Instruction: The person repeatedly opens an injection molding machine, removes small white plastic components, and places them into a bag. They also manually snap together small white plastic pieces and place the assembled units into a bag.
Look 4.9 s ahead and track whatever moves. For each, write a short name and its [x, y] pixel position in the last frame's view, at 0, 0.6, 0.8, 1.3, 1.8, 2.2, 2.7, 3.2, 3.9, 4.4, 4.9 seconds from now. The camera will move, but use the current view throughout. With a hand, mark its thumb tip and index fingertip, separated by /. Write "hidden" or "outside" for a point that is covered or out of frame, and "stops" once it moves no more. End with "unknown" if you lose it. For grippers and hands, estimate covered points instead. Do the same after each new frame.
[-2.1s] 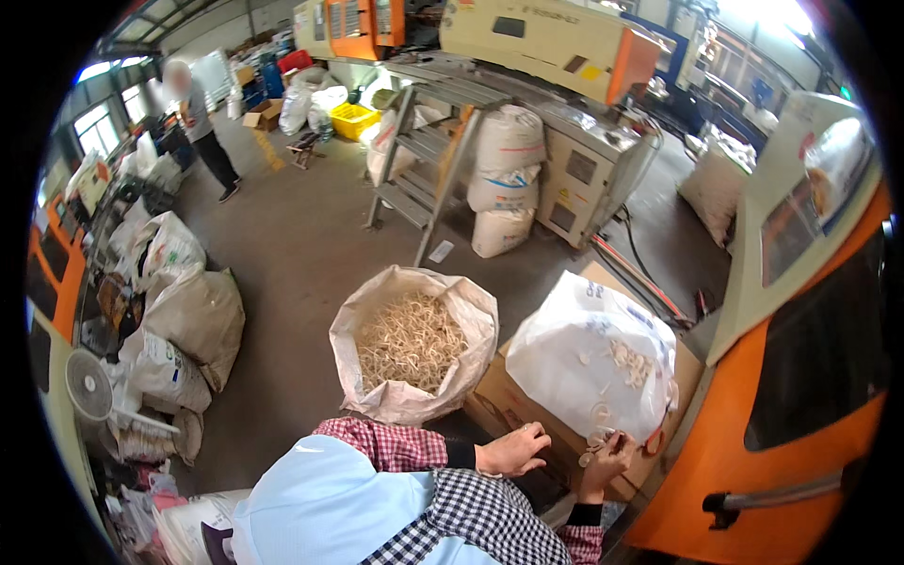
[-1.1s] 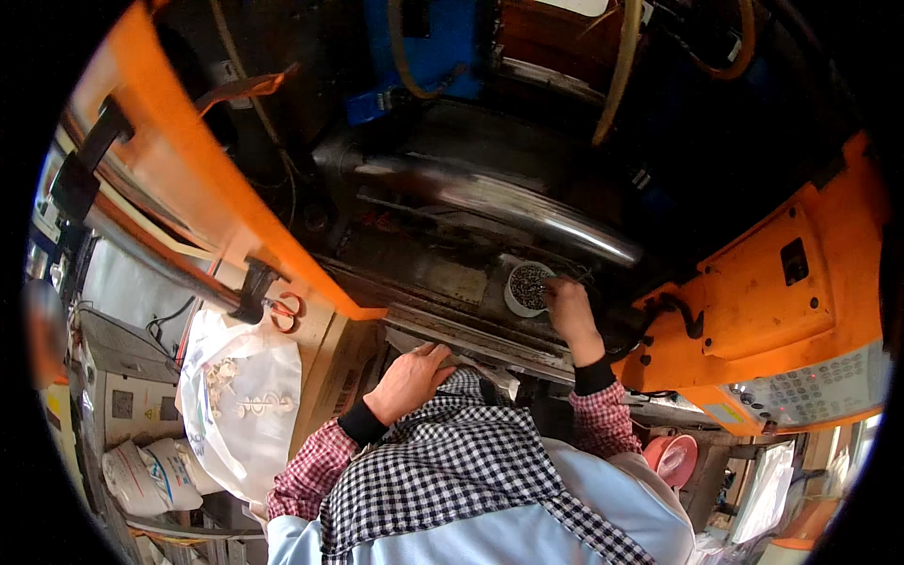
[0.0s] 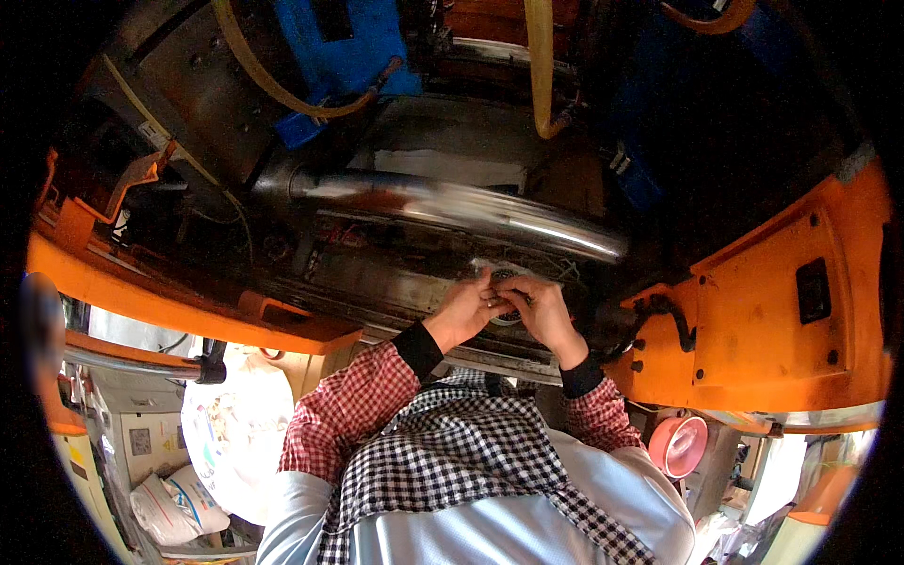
small metal inserts: [496, 294] [507, 290] [504, 291] [456, 289] [407, 297] [399, 314] [395, 313] [370, 269] [400, 275] [396, 295] [372, 299]
left hand: [486, 267]/[501, 282] [483, 275]/[499, 281] [484, 285]/[496, 284] [451, 279]/[462, 294] [394, 291]/[414, 290] [389, 312]/[404, 305] [385, 309]/[394, 308] [364, 255]/[379, 270] [383, 273]/[399, 263] [386, 294]/[398, 288] [366, 295]/[381, 306]
right hand: [509, 294]/[504, 285] [522, 287]/[519, 277] [520, 295]/[514, 284] [468, 291]/[465, 282] [461, 50]/[464, 50] [444, 30]/[446, 31] [443, 37]/[445, 28] [394, 173]/[396, 166] [453, 26]/[458, 26] [441, 7]/[447, 7] [439, 22]/[437, 9]

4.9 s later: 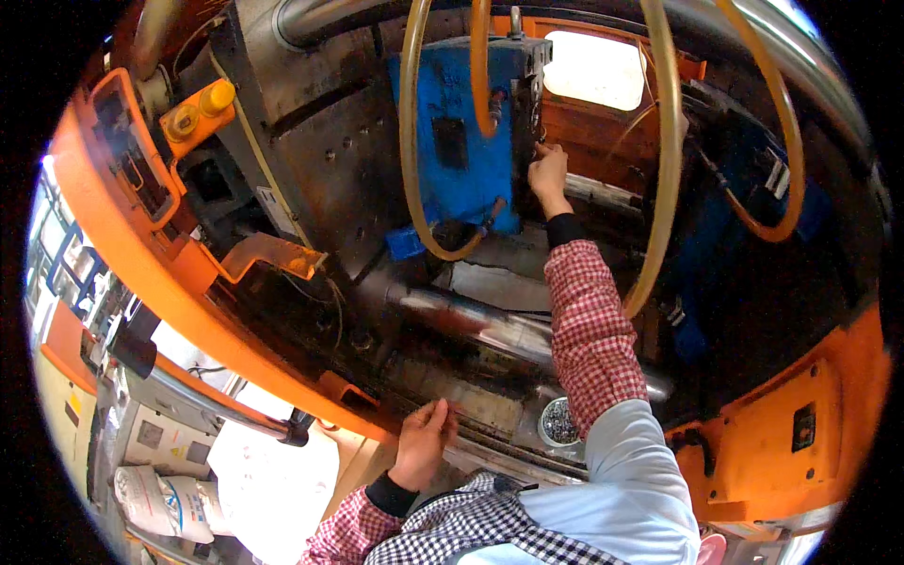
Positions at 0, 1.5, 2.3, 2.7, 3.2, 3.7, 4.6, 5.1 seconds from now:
small metal inserts: [449, 408] [455, 411] [449, 409] [450, 424] [472, 416] hidden hidden hidden
left hand: [445, 404]/[455, 416] [450, 401]/[464, 416] [445, 403]/[460, 413] [443, 412]/[458, 417] [468, 403]/[484, 422] [453, 412]/[473, 419] [452, 420]/[461, 421] [467, 432]/[471, 433]
right hand: [536, 161]/[535, 146] [543, 124]/[546, 123] [540, 126]/[542, 120] [552, 142]/[552, 124] [478, 426]/[478, 415] [550, 178]/[550, 177] [540, 102]/[541, 99] [551, 131]/[546, 108]

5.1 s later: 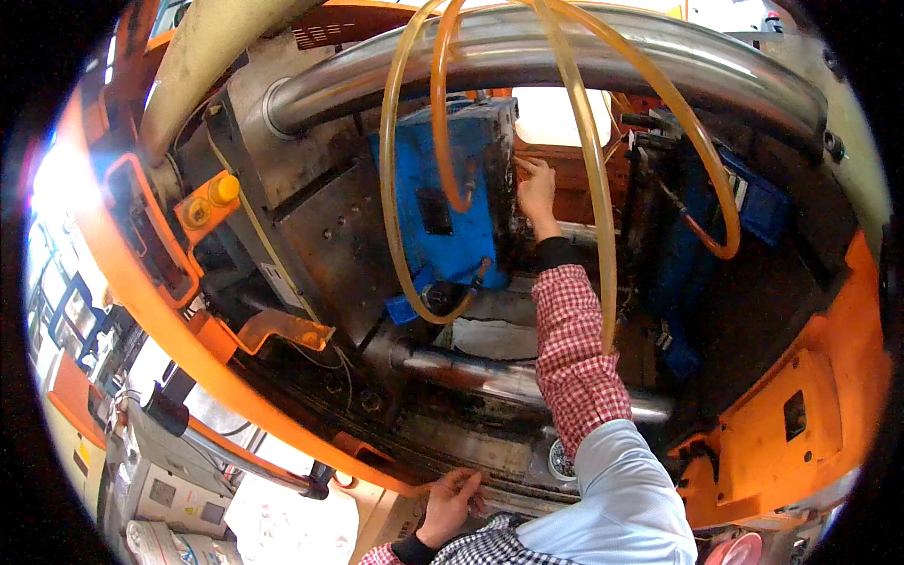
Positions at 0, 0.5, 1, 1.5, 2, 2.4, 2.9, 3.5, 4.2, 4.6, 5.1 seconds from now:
orange sliding machine door: [177, 346] [177, 346] [177, 346] [177, 346] [257, 387] [488, 528] outside [365, 479] [245, 467] stops
white plastic molded runner: hidden hidden hidden hidden hidden hidden hidden [322, 543] [312, 543] outside outside
left hand: [477, 476]/[482, 477] [475, 480]/[481, 482] [463, 484]/[467, 484] [300, 466]/[271, 450] [331, 481]/[329, 475] outside/[498, 560] outside/[653, 564] outside/[733, 550] outside outside outside
right hand: [525, 185]/[518, 163] [525, 208]/[515, 184] [524, 231]/[514, 212] [528, 237]/[524, 222] [476, 544]/[489, 538] [491, 553]/[504, 550] [517, 552]/[524, 549] [510, 549]/[516, 545] [315, 537]/[315, 534] outside outside

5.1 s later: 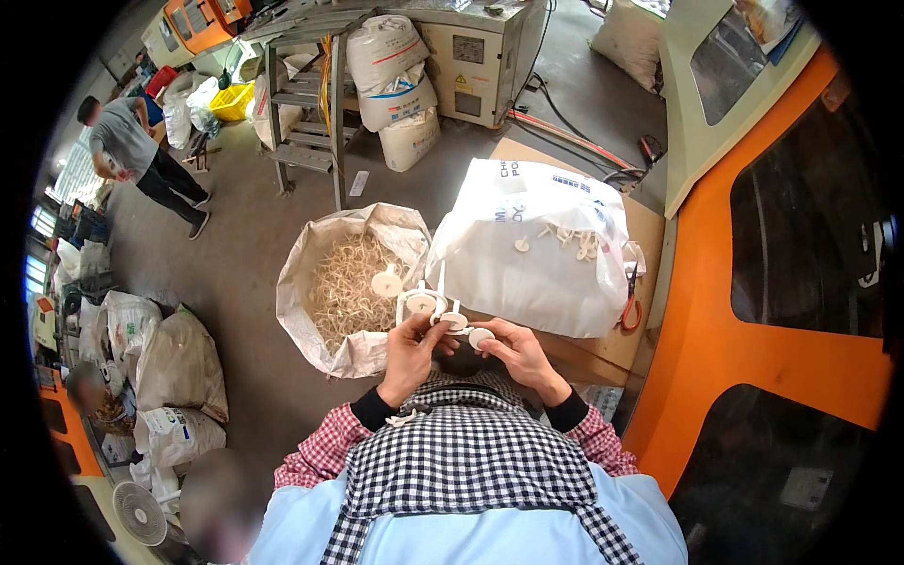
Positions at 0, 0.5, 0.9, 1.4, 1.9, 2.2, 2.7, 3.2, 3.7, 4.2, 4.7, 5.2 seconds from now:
white plastic molded runner: [435, 312] [428, 299] [463, 325] [443, 277] [425, 293] [431, 291] [449, 287] [425, 309] [431, 316] [430, 318] [468, 317] [460, 307]
white plastic disc with stem: [482, 339] [473, 326] [523, 264] hidden hidden hidden hidden hidden hidden hidden hidden hidden
white plastic disc with stem: hidden hidden hidden [462, 302] [464, 320] [464, 324] [512, 285] [549, 253] stops
white plastic disc with stem: hidden hidden hidden hidden hidden hidden [437, 244] [435, 251] [438, 262] [430, 266] [470, 292] [472, 280]
left hand: [445, 322]/[450, 320] [438, 314]/[444, 309] [452, 314]/[461, 299] [449, 297]/[455, 298] [434, 305]/[439, 307] [443, 307]/[450, 313] [449, 304]/[458, 301] [434, 331]/[452, 340] [437, 331]/[452, 337] [431, 334]/[443, 341] [453, 326]/[460, 323] [444, 312]/[452, 302]
right hand: [482, 341]/[471, 328] [476, 324]/[480, 321] [526, 259]/[511, 273] [460, 305]/[459, 287] [464, 311]/[462, 306] [473, 322]/[461, 319] [525, 248]/[534, 244] [456, 267]/[440, 238] [461, 266]/[440, 249] [455, 276]/[456, 282] [492, 275]/[497, 291] [491, 266]/[495, 282]

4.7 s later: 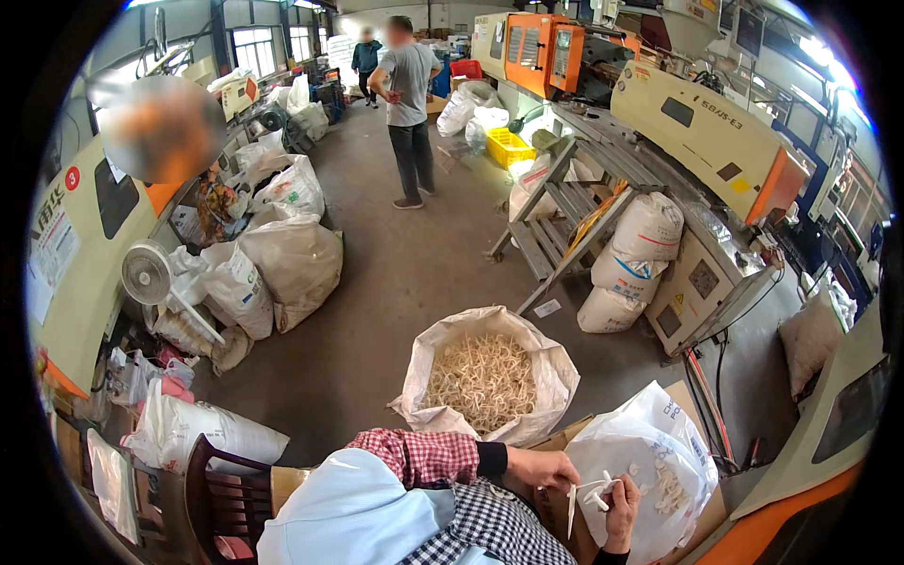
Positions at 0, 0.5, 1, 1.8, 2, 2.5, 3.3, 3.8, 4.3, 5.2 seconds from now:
white plastic molded runner: [579, 493] [582, 482] [582, 470] [580, 451] [591, 445] [598, 435] [611, 463] [582, 485] [477, 370] hidden
white plastic disc with stem: [609, 483] [619, 478] [625, 475] hidden hidden hidden hidden [646, 515] hidden hidden
white plastic disc with stem: hidden hidden hidden [580, 461] [594, 452] [589, 446] [596, 471] [563, 489] [574, 485] hidden
left hand: [565, 491]/[570, 492] [568, 476]/[579, 475] [583, 449]/[570, 464] [580, 454]/[579, 458] [589, 454]/[590, 455] [586, 442]/[586, 444] [599, 460]/[598, 464] [557, 470]/[565, 463] [502, 396]/[488, 393] [525, 461]/[520, 465]
right hand: [619, 480]/[610, 492] [625, 475]/[615, 486] [609, 485]/[609, 469] [590, 488]/[597, 480] [596, 485]/[600, 482] [631, 515]/[632, 518] [596, 484]/[597, 472] [575, 488]/[559, 501] [574, 486]/[574, 481] [646, 515]/[655, 514]

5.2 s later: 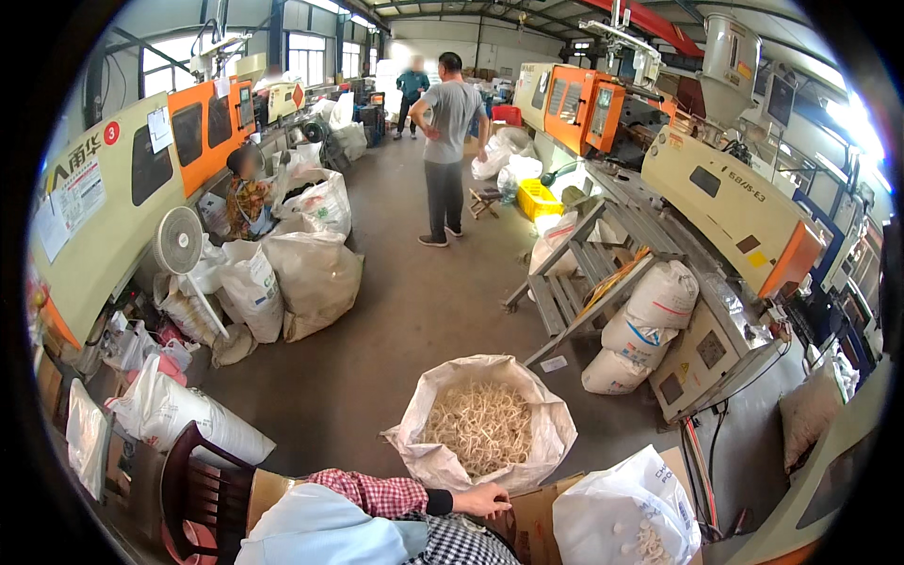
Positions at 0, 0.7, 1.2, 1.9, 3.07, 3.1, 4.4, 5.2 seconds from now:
white plastic disc with stem: hidden hidden [574, 563] outside hidden hidden [564, 538] [545, 512]
left hand: [513, 507]/[507, 511] [530, 524]/[521, 525] [579, 553]/[572, 564] outside unknown
right hand: outside outside [571, 561]/[591, 552] unknown

